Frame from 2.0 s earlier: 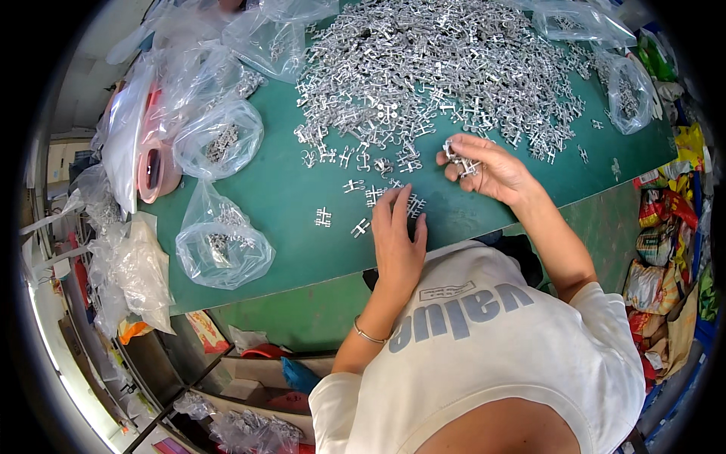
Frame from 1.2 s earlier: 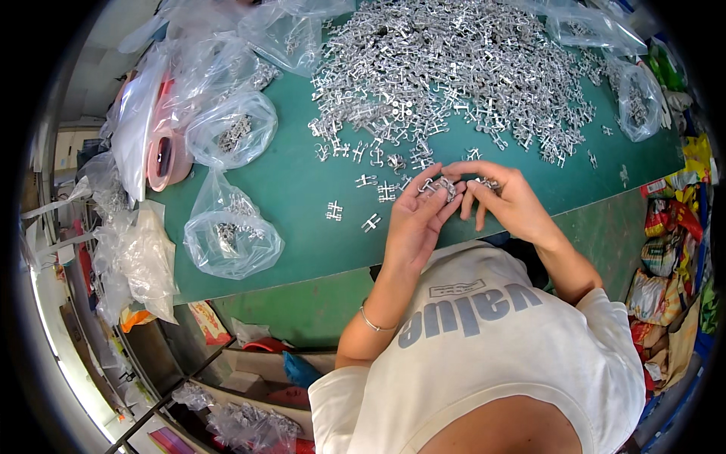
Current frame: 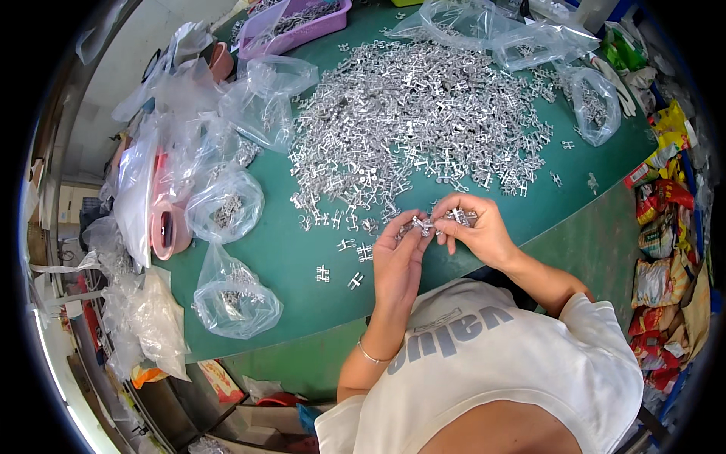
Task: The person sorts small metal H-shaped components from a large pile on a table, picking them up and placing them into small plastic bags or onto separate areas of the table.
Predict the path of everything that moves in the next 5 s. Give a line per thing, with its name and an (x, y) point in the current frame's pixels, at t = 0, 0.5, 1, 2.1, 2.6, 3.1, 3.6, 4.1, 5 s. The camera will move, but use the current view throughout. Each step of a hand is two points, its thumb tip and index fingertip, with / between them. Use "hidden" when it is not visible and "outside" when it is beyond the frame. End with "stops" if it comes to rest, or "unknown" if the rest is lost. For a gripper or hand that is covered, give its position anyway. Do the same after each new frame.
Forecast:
handful of metal H-shaped parts: (458, 216) (468, 199) hidden hidden hidden hidden hidden hidden hidden
handful of metal H-shaped parts: (417, 226) (413, 236) (388, 265) (377, 275) (360, 297) (364, 294) (381, 299) (409, 294) (422, 254)
left hand: (417, 227)/(417, 211) (431, 228)/(429, 218) (376, 248)/(378, 240) (357, 275)/(378, 254) (351, 280)/(358, 276) (350, 276)/(364, 267) (376, 277)/(383, 265) (413, 267)/(416, 251) (445, 250)/(435, 238)
right hand: (442, 217)/(437, 212) (450, 194)/(442, 188) (461, 20)/outside (401, 260)/(396, 253) (381, 264)/(366, 252) (434, 215)/(425, 210) (472, 194)/(470, 178) (468, 207)/(461, 205) (456, 213)/(453, 187)

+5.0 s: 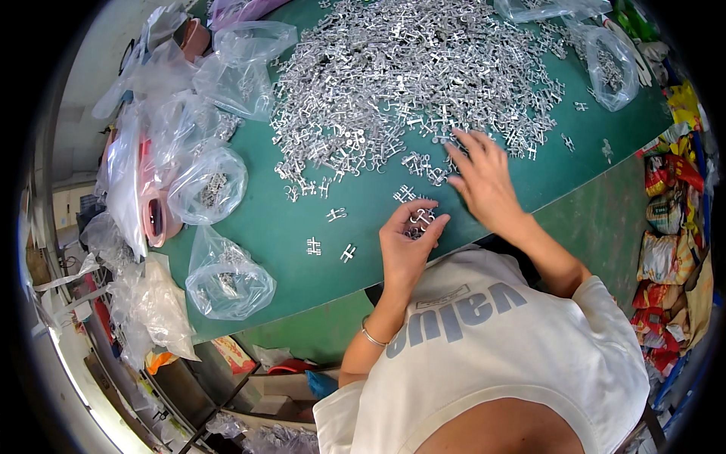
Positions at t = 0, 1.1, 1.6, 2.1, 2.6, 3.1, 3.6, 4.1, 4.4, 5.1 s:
handful of metal H-shaped parts: (420, 222) (403, 236) (375, 226) (414, 226) (420, 215) (429, 241) (425, 242) (424, 206) (415, 206) (408, 212)
tangled metal H-shaped parts: hidden hidden hidden hidden hidden hidden hidden (436, 181) (448, 186) (443, 197)
left hand: (445, 218)/(434, 205) (418, 215)/(412, 194) (387, 210)/(379, 196) (427, 215)/(421, 198) (445, 202)/(437, 178) (433, 205)/(447, 204) (432, 209)/(443, 205) (446, 192)/(435, 175) (440, 195)/(435, 184) (430, 203)/(431, 196)
right hand: (458, 176)/(453, 148) (458, 185)/(451, 170) (468, 171)/(472, 155) (477, 158)/(480, 148) (467, 181)/(462, 172) (458, 152)/(453, 141) (456, 152)/(455, 142) (446, 175)/(434, 170) (456, 186)/(440, 180) (453, 195)/(441, 188)

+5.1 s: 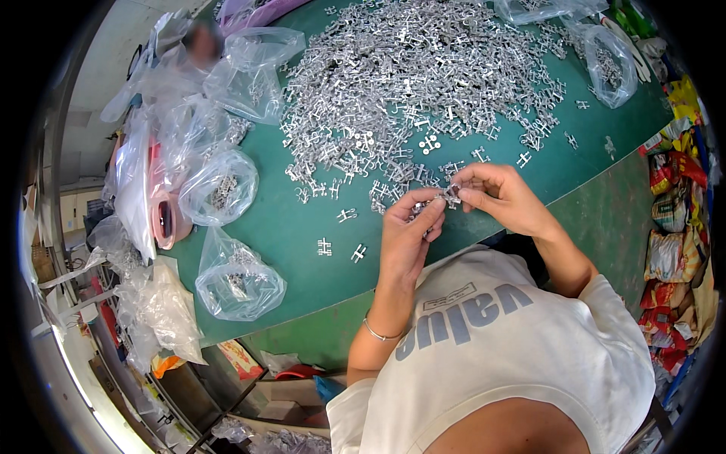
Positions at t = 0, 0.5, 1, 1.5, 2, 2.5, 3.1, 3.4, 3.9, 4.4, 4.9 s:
handful of metal H-shaped parts: (417, 211) (425, 227) (421, 221) (420, 223) (416, 229) (414, 235) (411, 233) (403, 226) (438, 237) (456, 225) (465, 225)
tangled metal H-shaped parts: (451, 195) (448, 200) (450, 201) (455, 206) (454, 211) (446, 209) (440, 215) (438, 223) (444, 222) hidden hidden
left hand: (439, 202)/(440, 195) (433, 199)/(440, 194) (451, 215)/(440, 196) (447, 219)/(442, 196) (447, 224)/(443, 204) (437, 222)/(430, 204) (434, 223)/(428, 207) (424, 212)/(415, 194) (429, 209)/(447, 203) (463, 214)/(463, 198) (475, 199)/(480, 196)
right hand: (461, 193)/(450, 187) (458, 195)/(443, 189) (459, 190)/(453, 196) (461, 198)/(458, 208) (465, 207)/(457, 218) (458, 214)/(441, 196) (453, 227)/(445, 212) (449, 230)/(448, 215) (458, 226)/(455, 206) (478, 191)/(482, 157) (564, 139)/(571, 131)

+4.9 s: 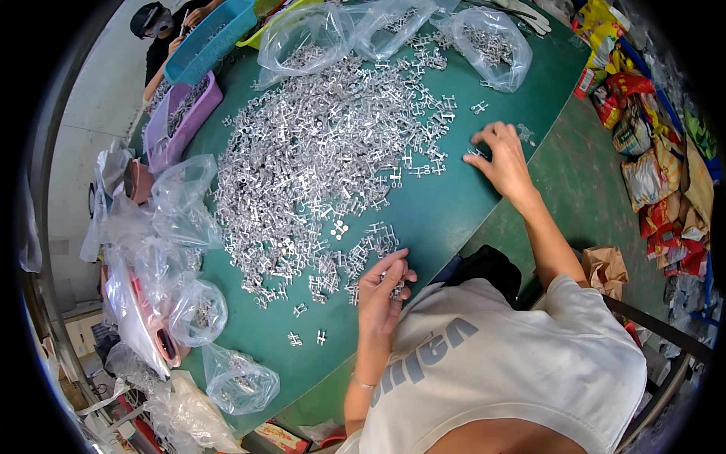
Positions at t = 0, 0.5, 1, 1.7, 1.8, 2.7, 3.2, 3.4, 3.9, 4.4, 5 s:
handful of metal H-shaped parts: (396, 287) (366, 272) (367, 275) (364, 289) (365, 292) (374, 312) (368, 334) (368, 338) (362, 349) (356, 369) (353, 377)
metal H-shaped part: (478, 152) (464, 166) (445, 184) (386, 256) (386, 256) (386, 256) hidden hidden hidden hidden hidden
metal H-shaped part: (479, 108) (483, 110) (450, 190) (398, 231) (418, 224) hidden hidden hidden hidden hidden hidden
handful of metal H-shaped parts: hidden hidden hidden hidden hidden (403, 278) (381, 247) (373, 259) (350, 294) (291, 367) hidden
left hand: (395, 261)/(403, 254) (384, 258)/(378, 246) (377, 260)/(363, 247) (366, 271)/(364, 256) (367, 272)/(366, 257) (360, 295)/(373, 286) (354, 317)/(367, 312) (353, 321)/(369, 318) (352, 335)/(358, 328) (346, 359)/(345, 349) (338, 363)/(342, 358)
right hand: (473, 153)/(477, 141) (480, 114)/(481, 103) (440, 160)/(426, 167) (402, 233)/(399, 224) (402, 237)/(399, 230) (382, 288)/(385, 286) (374, 257)/(366, 242) (353, 277)/(348, 266) (323, 289)/(325, 291) (270, 358)/(277, 369) (291, 331)/(280, 327)

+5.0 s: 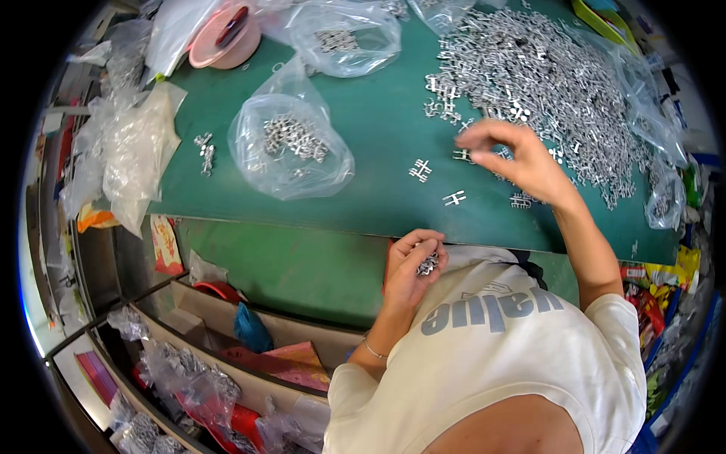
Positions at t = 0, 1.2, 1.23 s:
handful of metal H-shaped parts: (428, 264) (397, 219) (391, 219)
metal H-shaped part: (455, 197) (422, 197) (417, 197)
metal H-shaped part: (463, 154) (462, 186) (458, 186)
left hand: (429, 237)/(439, 237) (411, 204)/(407, 204) (407, 204)/(402, 204)
right hand: (473, 165)/(456, 148) (473, 197)/(473, 183) (469, 198)/(470, 185)

